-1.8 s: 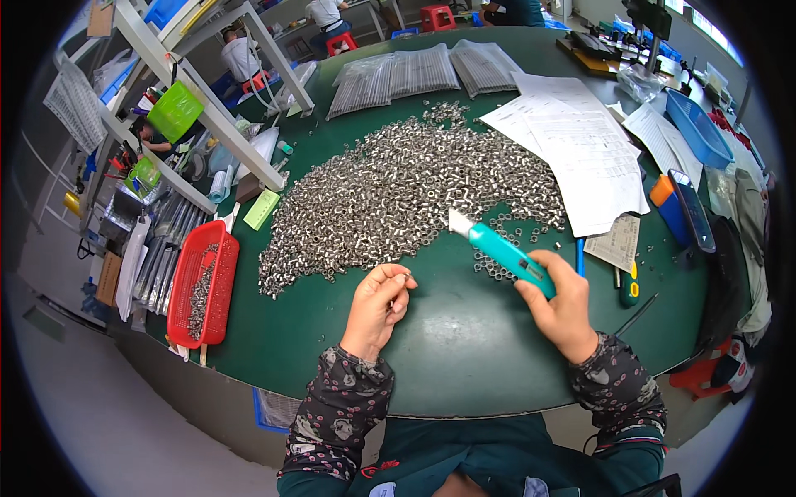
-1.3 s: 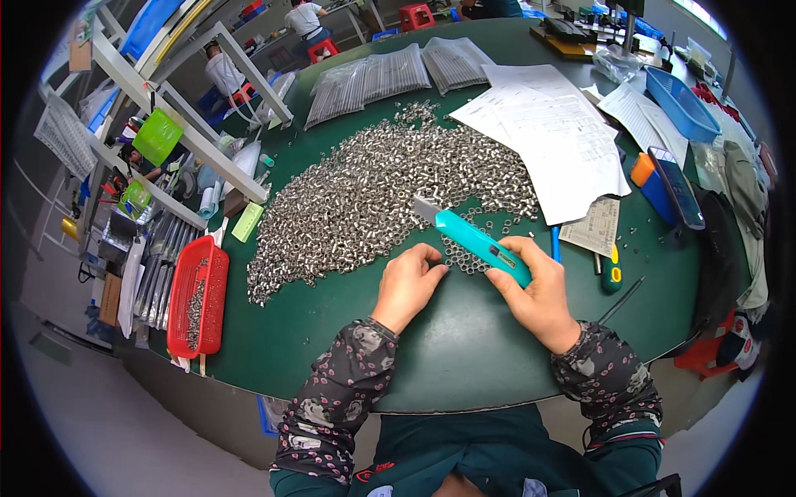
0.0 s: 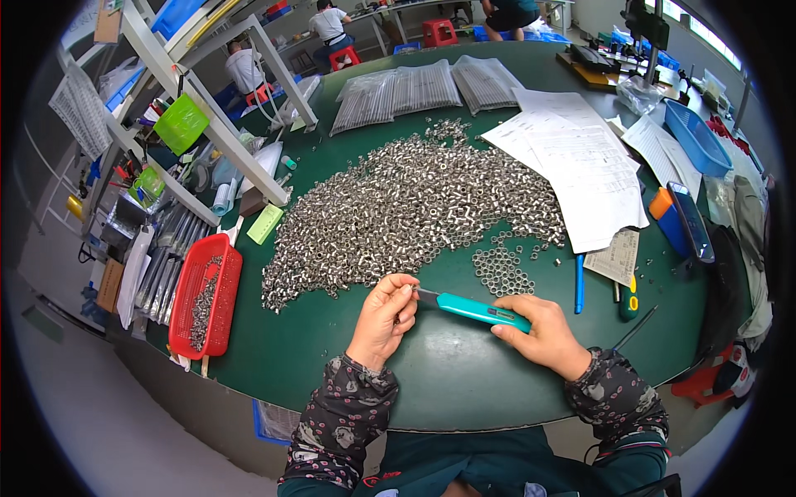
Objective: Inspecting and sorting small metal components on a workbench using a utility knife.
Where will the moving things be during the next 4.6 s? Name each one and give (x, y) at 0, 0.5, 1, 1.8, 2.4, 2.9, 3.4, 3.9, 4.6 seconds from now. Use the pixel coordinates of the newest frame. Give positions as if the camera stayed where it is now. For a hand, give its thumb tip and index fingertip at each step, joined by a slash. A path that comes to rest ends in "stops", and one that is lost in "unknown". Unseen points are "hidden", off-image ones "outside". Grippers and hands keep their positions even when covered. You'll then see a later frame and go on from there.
handful of small metal rings: (414, 290) (413, 293) (414, 296) (413, 297) (410, 302) (409, 319) (415, 326) (422, 329) (412, 291)
left hand: (406, 288)/(413, 281) (406, 287)/(415, 285) (407, 285)/(416, 291) (406, 285)/(415, 296) (406, 285)/(412, 305) (416, 297)/(405, 319) (425, 308)/(407, 326) (430, 309)/(415, 330) (404, 288)/(406, 281)
right hand: (495, 330)/(497, 308) (497, 330)/(494, 307) (499, 329)/(498, 302) (501, 328)/(500, 300) (502, 329)/(498, 301) (505, 329)/(501, 301) (515, 318)/(504, 290) (531, 307)/(507, 286) (500, 329)/(499, 301)

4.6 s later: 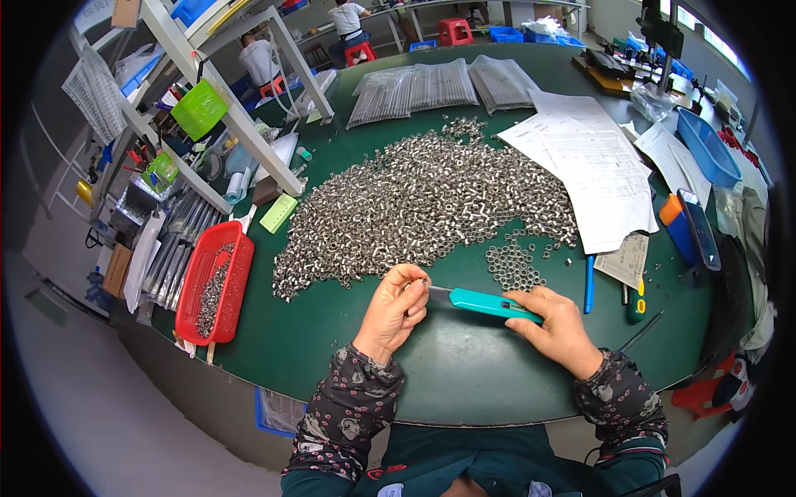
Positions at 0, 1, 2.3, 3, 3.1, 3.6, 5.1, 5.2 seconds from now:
handful of small metal rings: (425, 283) (426, 290) (411, 276) (426, 286) (425, 287) (422, 280) (427, 285) (427, 286)
left hand: (418, 281)/(421, 274) (420, 285)/(427, 284) (402, 269)/(418, 273) (418, 276)/(434, 282) (419, 278)/(434, 284) (412, 275)/(426, 276) (424, 282)/(428, 276) (424, 283)/(429, 278)

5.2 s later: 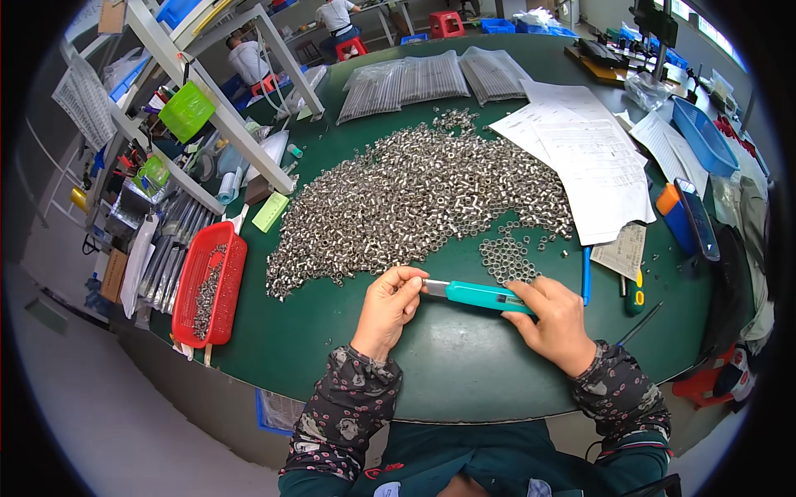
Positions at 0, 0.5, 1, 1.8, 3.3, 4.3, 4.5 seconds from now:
teal utility knife: (484, 296) (484, 298) (521, 255) (518, 253) (482, 299) stops
handful of small metal rings: (420, 282) (415, 282) (402, 289) hidden (419, 281) stops
left hand: (417, 279)/(423, 273) (410, 277)/(419, 274) (400, 269)/(409, 272) (471, 252)/(464, 245) (411, 273)/(422, 275) stops
right hand: (507, 316)/(512, 290) (507, 316)/(510, 292) (532, 288)/(540, 263) (529, 286)/(538, 259) (504, 318)/(506, 296) (508, 316)/(511, 289) (508, 316)/(511, 291)

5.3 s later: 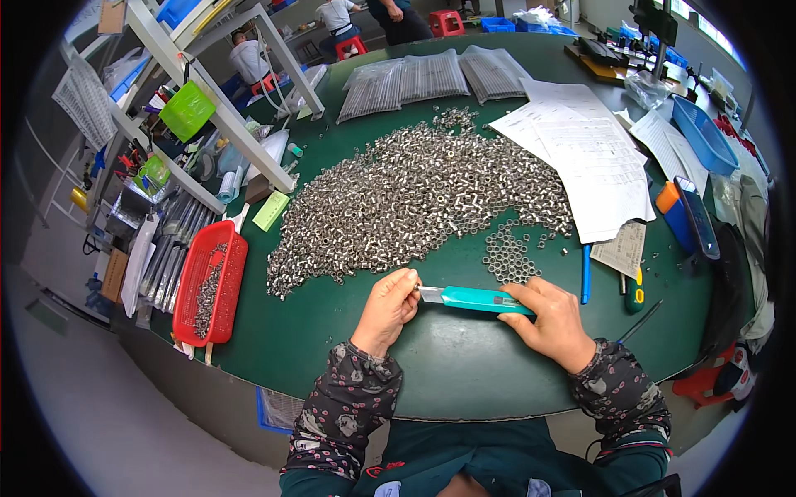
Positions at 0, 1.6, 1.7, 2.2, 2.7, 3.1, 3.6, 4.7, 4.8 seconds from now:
teal utility knife: (480, 299) (486, 305) (487, 304) (493, 289) (484, 297) (483, 299) (485, 296) (491, 285) (494, 297)
handful of small metal rings: (415, 287) (424, 316) (425, 318) (408, 288) (418, 279) (421, 285) (420, 285) (408, 277) (404, 277)
left hand: (409, 270)/(417, 285) (432, 299)/(411, 317) (436, 301)/(412, 321) (408, 271)/(415, 286) (413, 276)/(416, 271) (415, 281)/(419, 278) (416, 280)/(420, 280) (399, 265)/(413, 275) (398, 265)/(410, 273)
right hand: (506, 317)/(509, 292) (529, 304)/(520, 279) (537, 299)/(522, 277) (526, 302)/(523, 273) (507, 317)/(508, 292) (507, 319)/(508, 294) (510, 313)/(513, 288) (523, 303)/(525, 273) (521, 305)/(522, 277)

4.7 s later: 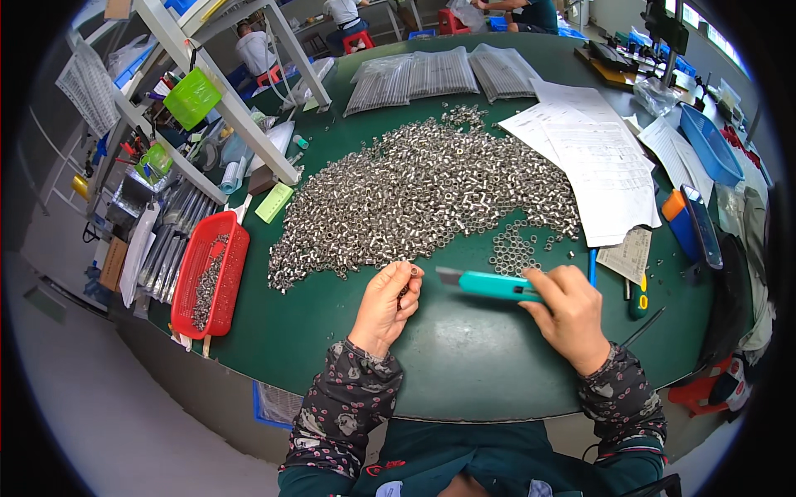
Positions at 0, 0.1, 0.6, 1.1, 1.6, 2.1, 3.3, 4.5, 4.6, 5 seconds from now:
handful of small metal rings: (412, 275) (408, 275) (413, 273) (418, 271) (424, 274) (426, 276) (422, 273) (426, 274) (427, 274) (429, 281)
left hand: (403, 263)/(417, 273) (402, 262)/(414, 270) (405, 265)/(415, 265) (411, 266)/(421, 262) (419, 272)/(426, 266) (425, 276)/(428, 271) (414, 271)/(423, 270) (425, 275)/(425, 266) stops
right hand: (528, 305)/(531, 275) (526, 307)/(528, 279) (516, 315)/(522, 290) (513, 317)/(519, 292) (512, 317)/(516, 293) (510, 318)/(516, 297) (519, 306)/(529, 282) (510, 318)/(515, 296) (510, 318)/(515, 298) (520, 306)/(531, 282)

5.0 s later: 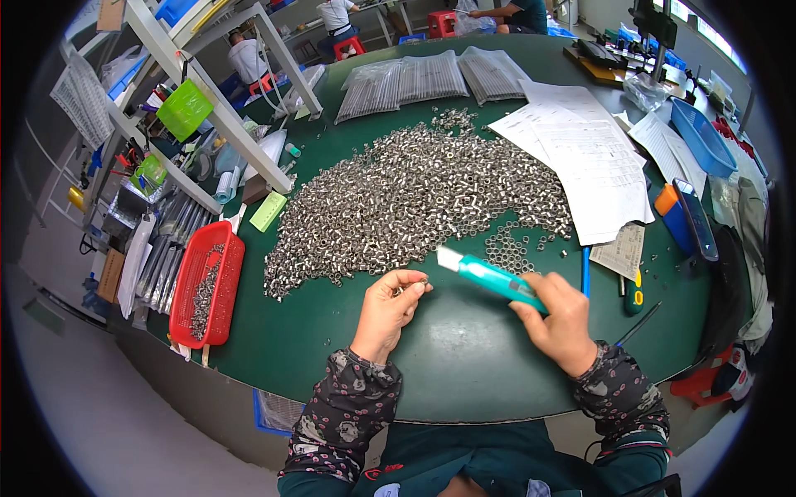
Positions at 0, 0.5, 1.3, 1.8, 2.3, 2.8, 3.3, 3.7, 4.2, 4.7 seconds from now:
teal utility knife: (496, 280) (486, 297) (493, 286) (486, 300) (503, 272) (516, 256) (512, 260) (493, 285) (484, 301) (483, 301)
left hand: (421, 282)/(422, 275) (418, 278)/(420, 270) (416, 279)/(419, 272) (417, 280)/(421, 273) (413, 279)/(418, 274) (450, 269)/(452, 272) (470, 264)/(464, 257) (413, 279)/(417, 272) (412, 275)/(420, 270) (414, 277)/(423, 275)
right hand: (516, 307)/(526, 282) (508, 316)/(514, 294) (514, 313)/(520, 288) (507, 319)/(512, 297) (522, 297)/(530, 274) (531, 284)/(539, 264) (526, 286)/(534, 263) (511, 307)/(517, 285) (504, 319)/(508, 300) (505, 318)/(509, 299)

